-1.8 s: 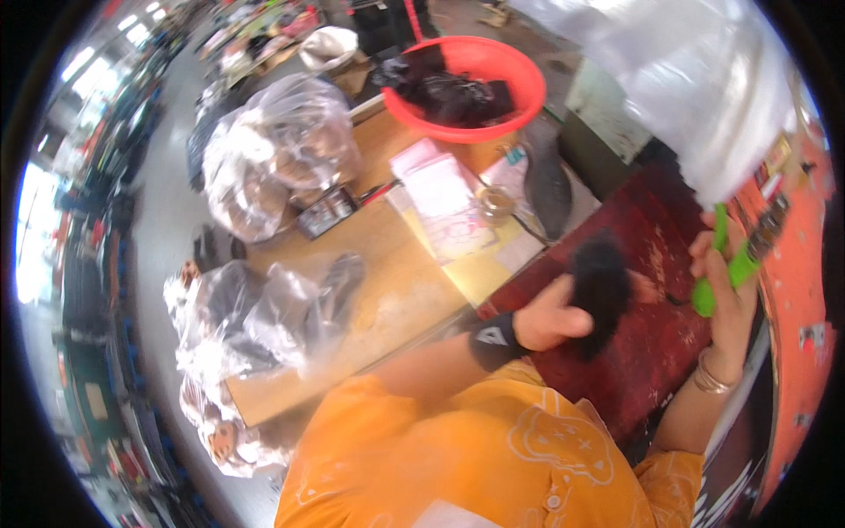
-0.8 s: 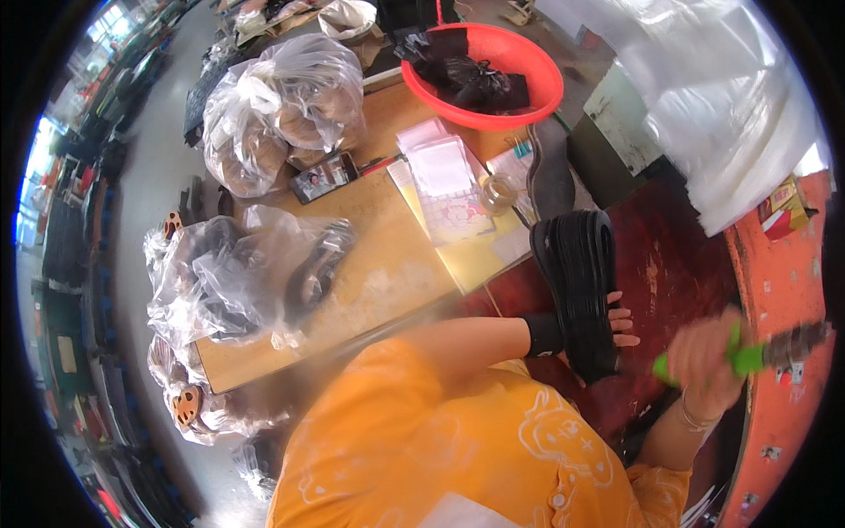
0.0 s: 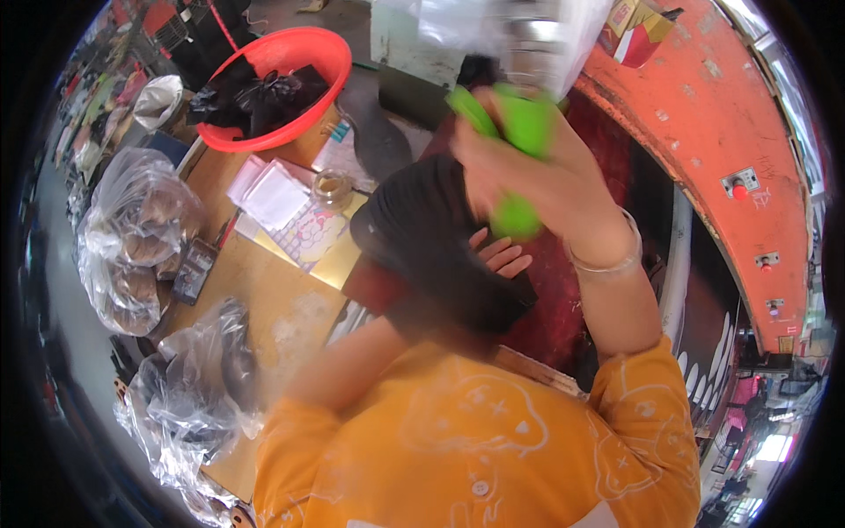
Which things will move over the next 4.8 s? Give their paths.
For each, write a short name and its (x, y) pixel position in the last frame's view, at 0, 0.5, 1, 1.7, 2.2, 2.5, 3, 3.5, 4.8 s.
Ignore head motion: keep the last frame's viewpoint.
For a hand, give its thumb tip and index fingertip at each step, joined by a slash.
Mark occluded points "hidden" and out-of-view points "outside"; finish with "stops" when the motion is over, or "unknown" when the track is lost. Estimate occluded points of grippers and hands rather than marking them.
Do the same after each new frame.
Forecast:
stack of black sole cutouts: (442, 251) (443, 239) (507, 192) (506, 326) (489, 271) (489, 230) (438, 266) (439, 262) (420, 186)
green air blow gun: (522, 158) (685, 271) (783, 292) (630, 227) (613, 197) (581, 184) (668, 235) (625, 191) (585, 175)
left hand: (510, 294)/(529, 260) (507, 300)/(529, 251) (349, 107)/(559, 101) (537, 270)/(594, 306) (522, 183)/(545, 231) (485, 220)/(437, 160) (439, 245)/(454, 222) (430, 236)/(447, 215) (390, 180)/(403, 178)
right hand: (467, 155)/(475, 171) (675, 250)/(665, 243) unknown

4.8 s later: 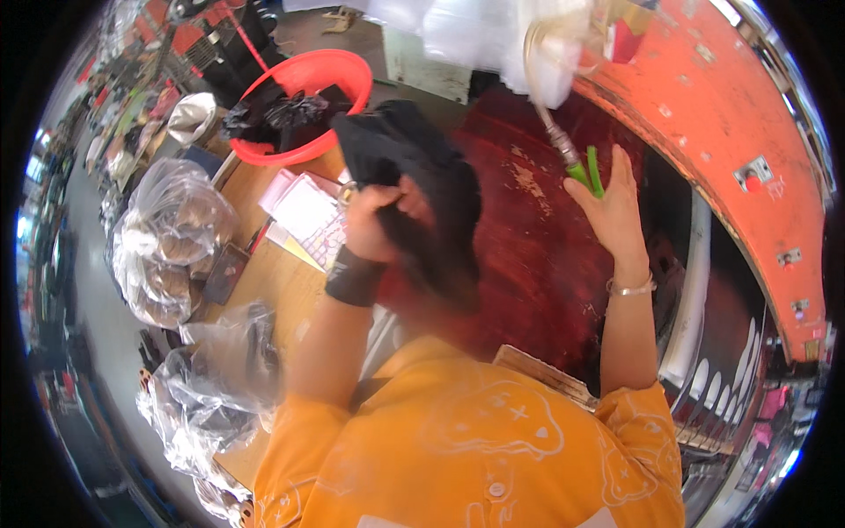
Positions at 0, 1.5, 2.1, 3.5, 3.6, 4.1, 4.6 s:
stack of black sole cutouts: (422, 191) (409, 287) (405, 288) (472, 259) (496, 252) (481, 266) (493, 263)
green air blow gun: (588, 178) (538, 156) (474, 184) (559, 169) stops
left hand: (395, 186)/(408, 185) (341, 251)/(382, 226) (304, 246)/(372, 212) (433, 345)/(475, 293) (375, 315)/(418, 218) (437, 286)/(431, 249) (446, 281)/(435, 249)
right hand: (566, 181)/(605, 142) (523, 163)/(528, 137) (388, 186)/(365, 164) (514, 298)/(500, 258) (518, 282)/(509, 239) (538, 285)/(531, 244) (539, 282)/(539, 240)

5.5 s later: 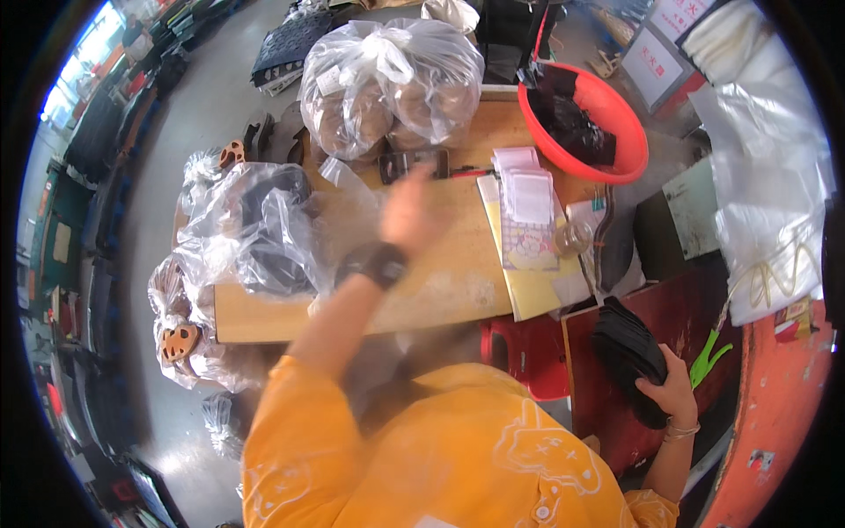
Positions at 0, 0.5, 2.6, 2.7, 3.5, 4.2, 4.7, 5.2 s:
stack of black sole cutouts: (631, 359) (580, 108) (297, 274) (300, 276) (371, 279) (377, 299) (371, 269) (393, 265)
clear plastic bag: (346, 218) (366, 239) (381, 211) (381, 214) (365, 257) (355, 245) (369, 279) (391, 273)
left hand: (451, 213)/(427, 169) (342, 224)/(345, 219) (282, 296)/(281, 266) (285, 298)/(280, 270) (345, 336)/(319, 278) (336, 329)/(320, 282) (374, 296)/(360, 282) (375, 300)/(365, 293)
right hand: (637, 384)/(646, 348) (562, 182)/(556, 160) (328, 268)/(302, 232) (328, 273)/(302, 239) (407, 263)/(397, 267) (406, 274)/(388, 281) (402, 273)/(394, 276) (431, 258)/(402, 234)

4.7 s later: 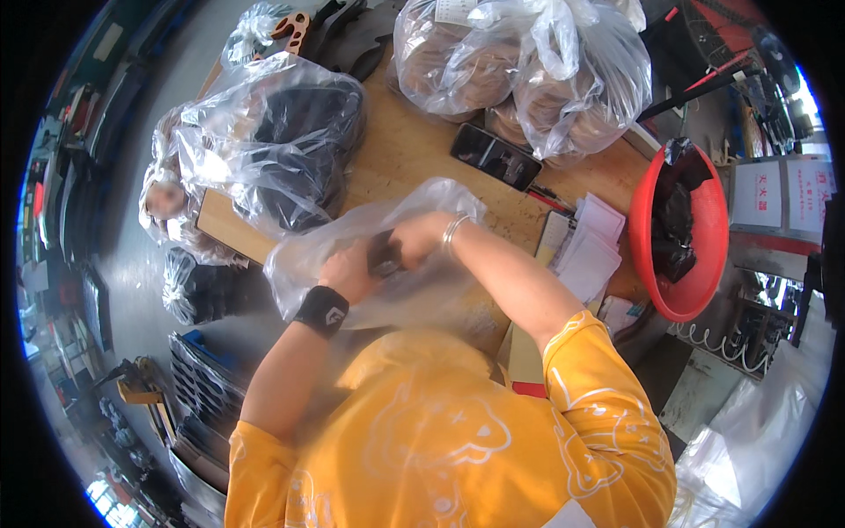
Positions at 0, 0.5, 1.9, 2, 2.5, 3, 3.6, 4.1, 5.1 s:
stack of black sole cutouts: (383, 253) (410, 255) (405, 235) (397, 226) (409, 217) stops
clear plastic bag: (376, 251) (403, 250) (388, 233) (380, 223) (403, 246) stops
left hand: (372, 273)/(366, 249) (373, 267)/(367, 251) (407, 231)/(406, 213) (398, 226)/(398, 203) (358, 413)/(391, 384) unknown
right hand: (414, 268)/(405, 261) (454, 263)/(439, 217) (425, 249)/(425, 221) (422, 249)/(417, 230) (497, 326)/(500, 306) outside outside outside outside

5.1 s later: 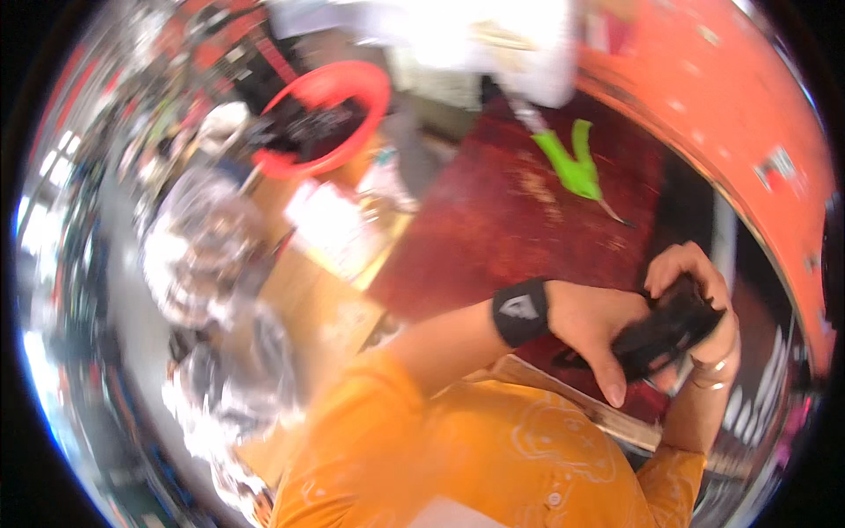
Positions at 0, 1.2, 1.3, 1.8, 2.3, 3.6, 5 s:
green air blow gun: (570, 165) hidden hidden (685, 216) (671, 297) (625, 262) (616, 177)
stack of black sole cutouts: (660, 333) (411, 219) (419, 197) (450, 240) (546, 172) (512, 227) (514, 209)
left hand: (610, 408)/(648, 376) (524, 275)/(503, 187) (557, 220)/(529, 162) (440, 217)/(452, 197) (583, 171)/(581, 128) (449, 230)/(472, 218) (441, 221)/(457, 202)
right hand: (669, 322)/(658, 269) (550, 147)/(557, 110) (548, 147)/(556, 116) (695, 184)/(701, 151) (684, 292)/(689, 219) (631, 246)/(639, 223) (594, 154)/(597, 141)

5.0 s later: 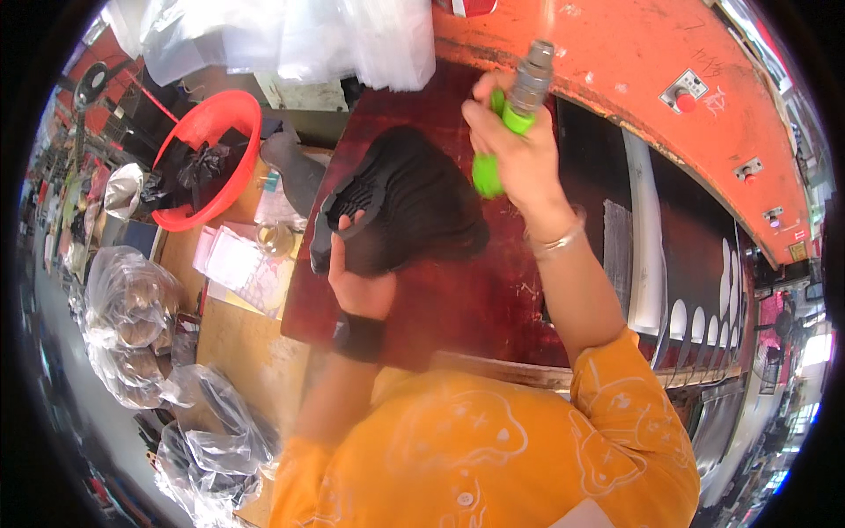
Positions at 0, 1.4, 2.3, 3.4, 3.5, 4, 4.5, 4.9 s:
green air blow gun: (499, 145) (545, 99) (489, 207) (400, 237) (412, 240) (488, 259) (473, 231) (643, 224)
stack of black sole cutouts: (403, 205) (344, 130) (397, 241) (405, 371) (377, 385) (398, 314) (389, 229) (410, 288)
left hand: (334, 238)/(345, 213) (338, 113)/(371, 65) (461, 265)/(467, 227) (381, 411)/(495, 404) (321, 356)/(482, 404) (313, 230)/(421, 290) (383, 203)/(339, 164) (415, 232)/(419, 218)
right hand: (466, 128)/(468, 112) (490, 48)/outside (437, 166)/(435, 145) (367, 275)/(351, 236) (382, 292)/(375, 240) (454, 254)/(432, 225) (426, 230)/(420, 179) (671, 181)/(640, 95)

